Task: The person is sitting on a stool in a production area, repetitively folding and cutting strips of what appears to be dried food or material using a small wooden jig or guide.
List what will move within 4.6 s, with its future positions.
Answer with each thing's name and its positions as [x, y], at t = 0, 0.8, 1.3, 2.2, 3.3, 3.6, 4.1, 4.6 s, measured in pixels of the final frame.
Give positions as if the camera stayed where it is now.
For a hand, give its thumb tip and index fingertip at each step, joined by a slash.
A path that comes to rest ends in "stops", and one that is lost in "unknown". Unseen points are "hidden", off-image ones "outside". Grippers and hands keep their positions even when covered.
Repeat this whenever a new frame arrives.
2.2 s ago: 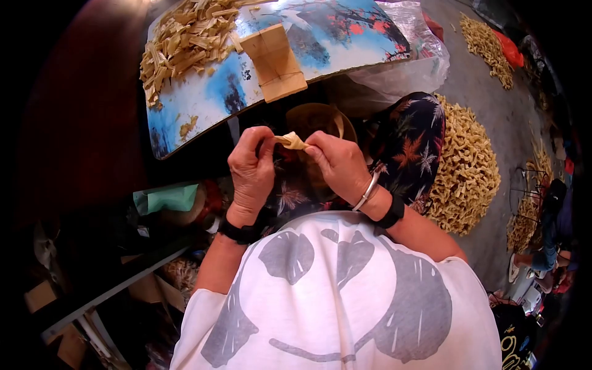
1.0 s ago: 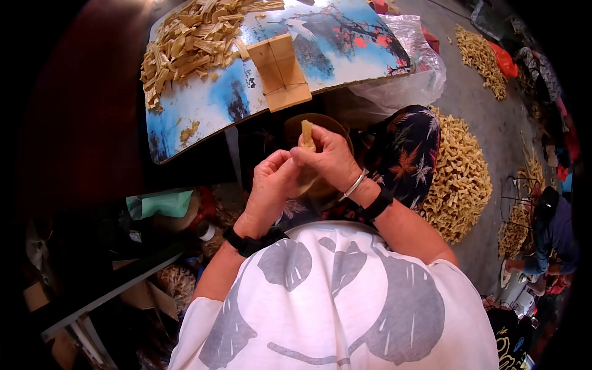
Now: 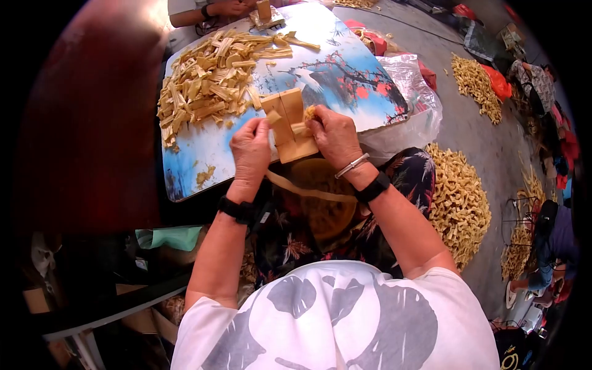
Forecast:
long yellow tofu skin strip: [280, 181] [303, 230] [315, 214] [309, 196] [310, 188] [300, 183] [286, 111] [296, 158]
left hand: [266, 121]/[269, 127] [307, 213]/[315, 214] [304, 212]/[317, 203] [308, 202]/[306, 199] [300, 201]/[307, 208] [294, 186]/[300, 191] [274, 115]/[274, 118] [290, 170]/[294, 160]
right hand: [309, 121]/[315, 119] [308, 229]/[311, 226] [316, 203]/[315, 208] [313, 197]/[307, 199] [299, 196]/[302, 190] [302, 166]/[303, 166] [302, 105]/[306, 104] [308, 179]/[313, 166]

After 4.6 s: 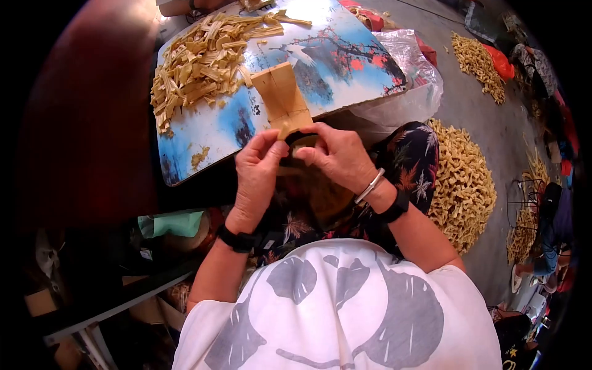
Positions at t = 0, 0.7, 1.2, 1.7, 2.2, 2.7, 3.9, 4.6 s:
long yellow tofu skin strip: [289, 131] [311, 193] [304, 193] [304, 186] [300, 178] [306, 171] [274, 83] [295, 147]
left hand: [283, 143]/[286, 133] [302, 193]/[306, 188] [296, 190]/[301, 176] [295, 181]/[297, 171] [285, 178]/[284, 174] [299, 175]/[304, 167] [261, 85]/[263, 90] [295, 156]/[298, 144]
right hand: [302, 152]/[307, 139] [317, 181]/[317, 181] [304, 182]/[305, 182] [310, 178]/[302, 185] [321, 185]/[326, 186] [305, 184]/[312, 163] [292, 76]/[298, 74] [292, 160]/[301, 141]

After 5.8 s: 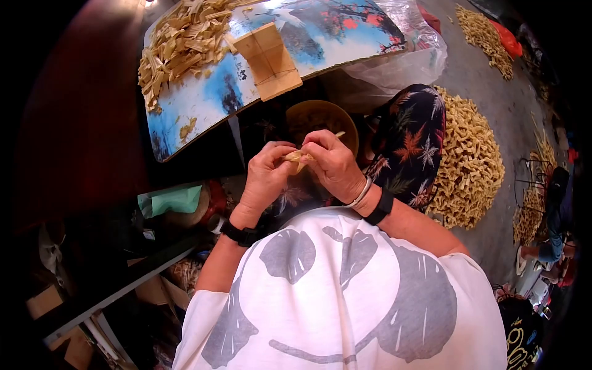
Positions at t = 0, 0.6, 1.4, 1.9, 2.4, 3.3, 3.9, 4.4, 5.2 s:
long yellow tofu skin strip: [297, 157] [313, 153] [305, 145] [303, 139] [303, 137] [307, 146] [265, 62] [248, 54] hidden
left hand: [291, 161]/[295, 152] [295, 154]/[306, 149] [294, 148]/[293, 142] [278, 138]/[285, 130] [308, 151]/[312, 142] [299, 149]/[308, 154] [253, 68]/[252, 72] [242, 58]/[245, 62] [140, 48]/[152, 44]
right hand: [305, 157]/[307, 150] [313, 136]/[313, 143] [312, 135]/[302, 143] [318, 140]/[312, 145] [307, 132]/[304, 132] [296, 130]/[302, 131] [282, 49]/[289, 51] [282, 44]/[288, 43] [423, 118]/[419, 114]

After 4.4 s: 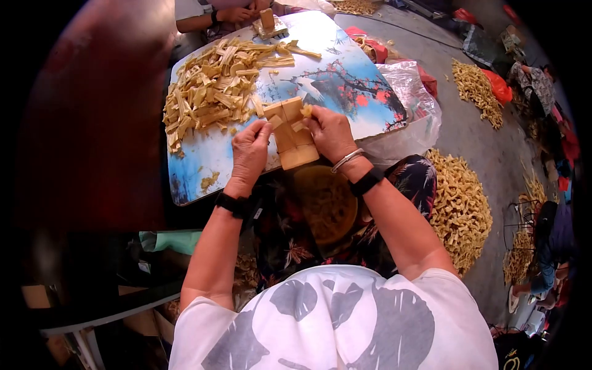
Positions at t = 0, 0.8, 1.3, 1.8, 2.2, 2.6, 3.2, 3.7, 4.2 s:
bunch of yellow tofu skin strips: hidden hidden hidden [393, 247] [389, 243] [438, 223] [459, 245] [482, 259] [426, 205]
left hand: [270, 126]/[270, 129] [176, 89]/[187, 88] [197, 115]/[200, 107] [327, 156]/[335, 150] [369, 185]/[372, 184] [372, 189]/[375, 190] [408, 217]/[412, 219] [457, 271]/[463, 265] [522, 205]/[509, 211]
right hand: [305, 119]/[310, 118] [416, 189]/[413, 185] [432, 220]/[428, 220] [393, 260]/[391, 253] [376, 248]/[376, 240] [437, 239]/[438, 236] [466, 248]/[469, 239] [492, 259]/[501, 231] [434, 243]/[433, 241]

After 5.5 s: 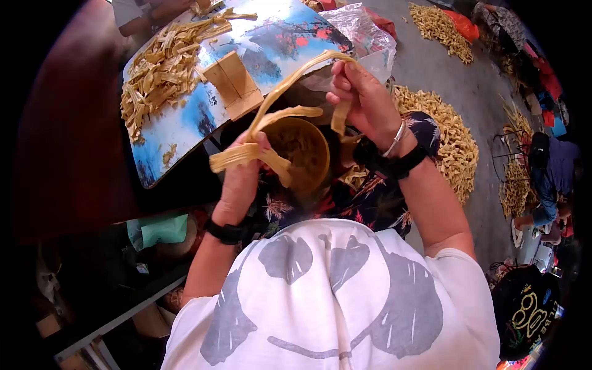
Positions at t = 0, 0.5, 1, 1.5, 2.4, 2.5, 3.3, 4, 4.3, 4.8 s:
bunch of yellow tofu skin strips: [257, 143] [298, 156] [297, 137] stops
long yellow tofu skin strip: [301, 72] [300, 153] [319, 128] [316, 143] [304, 157] [305, 158] [279, 178] [306, 157] [317, 154] [308, 163]
left hand: [259, 135]/[265, 143] [288, 168]/[279, 140] [266, 151]/[270, 156] [295, 159]/[300, 162] [295, 154]/[300, 146] [295, 154]/[300, 146] [279, 150]/[289, 156] [297, 157]/[299, 153] [305, 158]/[312, 145] [300, 159]/[301, 150]
right hand: [349, 63]/[333, 74] [305, 157]/[307, 153] [382, 115]/[383, 113] [332, 144]/[329, 140] [310, 153]/[305, 152] [310, 154]/[304, 153] [286, 197]/[278, 207] [308, 154]/[309, 150] [315, 145]/[315, 150] [304, 155]/[302, 158]

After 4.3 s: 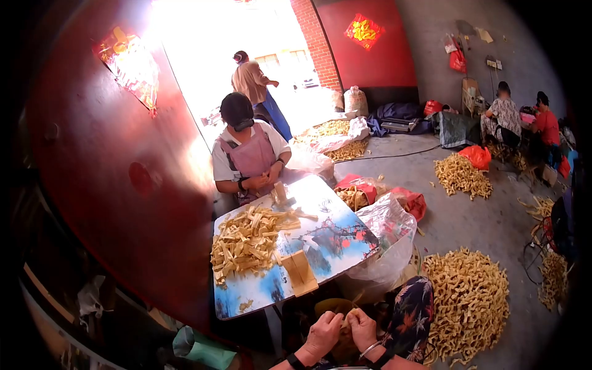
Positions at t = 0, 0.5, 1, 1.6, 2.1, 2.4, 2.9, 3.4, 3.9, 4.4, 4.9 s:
long yellow tofu skin strip: [347, 321] [341, 327] [343, 326] [336, 324] [328, 313] [325, 314] [331, 316] [335, 310] [307, 285] [289, 307] [315, 299]
left hand: [338, 323]/[343, 315] [337, 324]/[337, 319] [338, 325]/[337, 321] [330, 324]/[329, 323] [322, 314]/[326, 311] [327, 319]/[330, 315] [325, 323]/[328, 328] [325, 320]/[327, 328] [302, 294]/[306, 299] [285, 267]/[286, 271] [312, 305]/[316, 304]
right hand: [347, 315]/[347, 319] [339, 322]/[338, 324] [341, 323]/[344, 320] [337, 324]/[338, 319] [335, 321]/[335, 324] [331, 316]/[333, 313] [332, 307]/[333, 311] [327, 314]/[328, 317] [314, 271]/[314, 277] [305, 264]/[308, 262] [316, 306]/[318, 300]

